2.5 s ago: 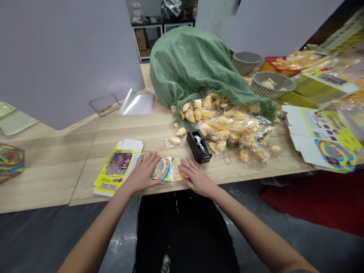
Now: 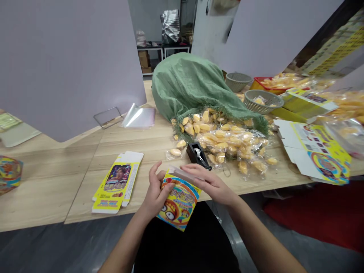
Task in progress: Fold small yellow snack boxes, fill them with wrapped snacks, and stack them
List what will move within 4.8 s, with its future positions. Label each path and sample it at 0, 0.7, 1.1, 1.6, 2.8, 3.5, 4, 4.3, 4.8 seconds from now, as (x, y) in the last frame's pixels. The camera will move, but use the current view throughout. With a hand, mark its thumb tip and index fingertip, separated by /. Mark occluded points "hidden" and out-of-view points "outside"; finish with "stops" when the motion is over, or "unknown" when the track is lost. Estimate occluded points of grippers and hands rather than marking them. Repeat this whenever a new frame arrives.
yellow printed snack box: (178, 202) (179, 196) (180, 195) (172, 175) (177, 164) (178, 166) (180, 167) (171, 156) (160, 133)
yellow printed snack box: (117, 181) (117, 181) (117, 181) (117, 181) (117, 181) (117, 181) (117, 181) (114, 181) (121, 174)
left hand: (170, 181)/(164, 165) (172, 186)/(163, 164) (172, 183)/(174, 173) (163, 183)/(166, 177) (175, 171)/(177, 165) (175, 175)/(180, 166) (172, 174)/(169, 165) (134, 182)/(129, 173) (132, 186)/(135, 170)
right hand: (192, 183)/(181, 172) (185, 176)/(176, 169) (193, 177)/(187, 176) (184, 177)/(176, 172) (210, 172)/(207, 174) (183, 167)/(186, 151) (183, 172)/(184, 157) (175, 145)/(176, 147) (154, 154)/(152, 154)

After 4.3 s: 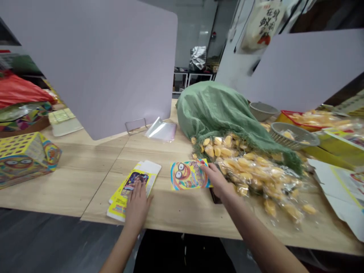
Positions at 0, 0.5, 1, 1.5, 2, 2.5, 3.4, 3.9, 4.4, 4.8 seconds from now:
yellow printed snack box: (189, 175) (180, 149) stops
yellow printed snack box: (133, 188) (145, 182) (194, 222) (201, 223) (202, 238) (202, 239) (201, 248) (191, 191) (189, 190) (194, 191)
left hand: (150, 194)/(146, 183) (150, 198)/(156, 182) (188, 214)/(190, 209) (193, 215)/(190, 202) (186, 203)/(183, 193) (189, 206)/(182, 193) (191, 210)/(197, 202) (180, 196)/(179, 190) (181, 195)/(180, 188) (187, 193)/(191, 187)
right hand: (199, 165)/(199, 167) (178, 170)/(174, 169) (202, 204)/(208, 197) (209, 205)/(214, 187) (209, 217)/(208, 203) (214, 213)/(200, 198) (211, 215)/(202, 196) (243, 192)/(238, 192) (233, 194)/(229, 200) (223, 203)/(217, 197)

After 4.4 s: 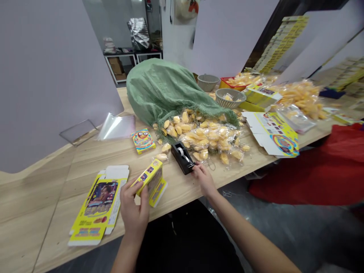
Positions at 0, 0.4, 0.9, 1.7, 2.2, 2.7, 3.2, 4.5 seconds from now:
yellow printed snack box: (150, 181) (153, 180) (154, 181) (148, 194) (142, 196) stops
wrapped yellow snacks: hidden hidden hidden hidden hidden hidden (199, 191) (175, 186)
wrapped yellow snack: hidden hidden hidden hidden (202, 155) (224, 147) (213, 139) (200, 175)
left hand: (144, 189)/(141, 183) (148, 186)/(149, 178) (149, 189)/(151, 182) (139, 199)/(138, 185) (184, 168)/(187, 164) unknown
right hand: (194, 164)/(194, 170) (184, 176)/(180, 173) (159, 178)/(162, 159) (159, 203)/(158, 200) (200, 157)/(209, 147) (228, 147)/(222, 144) (217, 135)/(208, 132) (205, 174)/(204, 173)

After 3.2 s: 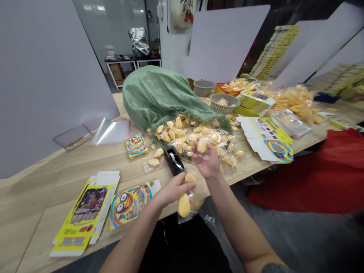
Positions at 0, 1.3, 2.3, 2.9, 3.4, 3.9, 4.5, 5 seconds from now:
yellow printed snack box: (132, 204) (132, 204) (125, 205) stops
wrapped yellow snacks: (185, 199) (163, 192) (152, 194) (151, 194) hidden hidden hidden hidden
wrapped yellow snack: (202, 145) (188, 181) (149, 187) hidden hidden hidden hidden hidden
wrapped pale yellow snack: (154, 162) (154, 162) (154, 162) (154, 162) (154, 162) (135, 153) (97, 193) (165, 194)
wrapped yellow snack: (159, 152) (159, 152) (159, 152) (159, 152) (159, 153) (146, 149) (167, 201) (170, 166)
left hand: (198, 183)/(193, 183) (163, 186)/(158, 177) (145, 215)/(140, 188) (145, 215)/(140, 188) (142, 184)/(142, 178) (131, 162)/(133, 165) (87, 193)/(94, 197) (162, 206)/(165, 203)
right hand: (206, 141)/(198, 137) (194, 180)/(193, 179) (153, 202)/(151, 189) (158, 189)/(155, 188) (154, 165)/(149, 163) (162, 145)/(159, 143) (154, 193)/(156, 195) (175, 176)/(173, 176)

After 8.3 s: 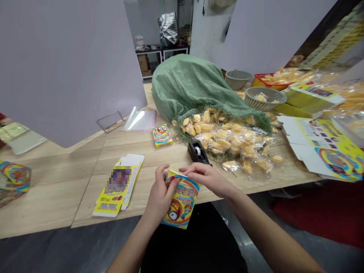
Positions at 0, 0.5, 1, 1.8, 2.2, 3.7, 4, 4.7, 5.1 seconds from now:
yellow printed snack box: (179, 199) (181, 196) (181, 200) (182, 200) (181, 204) (177, 169) stops
left hand: (176, 178)/(168, 167) (178, 182)/(167, 166) (175, 180)/(178, 168) (176, 180)/(172, 163) (174, 182)/(178, 171) (173, 180)/(177, 171) (173, 175)/(176, 167) (170, 176)/(171, 170) (170, 177)/(174, 167)
right hand: (189, 174)/(183, 176) (185, 178)/(176, 170) (187, 177)/(177, 171) (187, 177)/(190, 177) (190, 181)/(188, 183) (207, 157)/(208, 162) (211, 168)/(208, 174) (179, 170)/(183, 152) (179, 170)/(186, 154)

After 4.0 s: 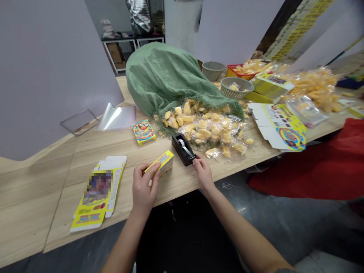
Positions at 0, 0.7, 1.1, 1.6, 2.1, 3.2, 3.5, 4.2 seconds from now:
yellow printed snack box: (159, 165) (160, 163) (161, 162) (159, 161) (144, 128) stops
yellow printed snack box: (97, 193) (97, 193) (97, 193) (87, 198) (90, 186) (166, 204) (169, 202) (160, 210)
left hand: (156, 172)/(159, 164) (154, 173)/(155, 167) (155, 174)/(158, 164) (130, 183)/(118, 173) (110, 197)/(111, 178) (163, 197)/(161, 177) (159, 183)/(143, 166) (156, 181)/(144, 172)
right hand: (195, 159)/(193, 165) (163, 166)/(166, 147) (163, 165)/(170, 149) (149, 155)/(144, 147) unknown

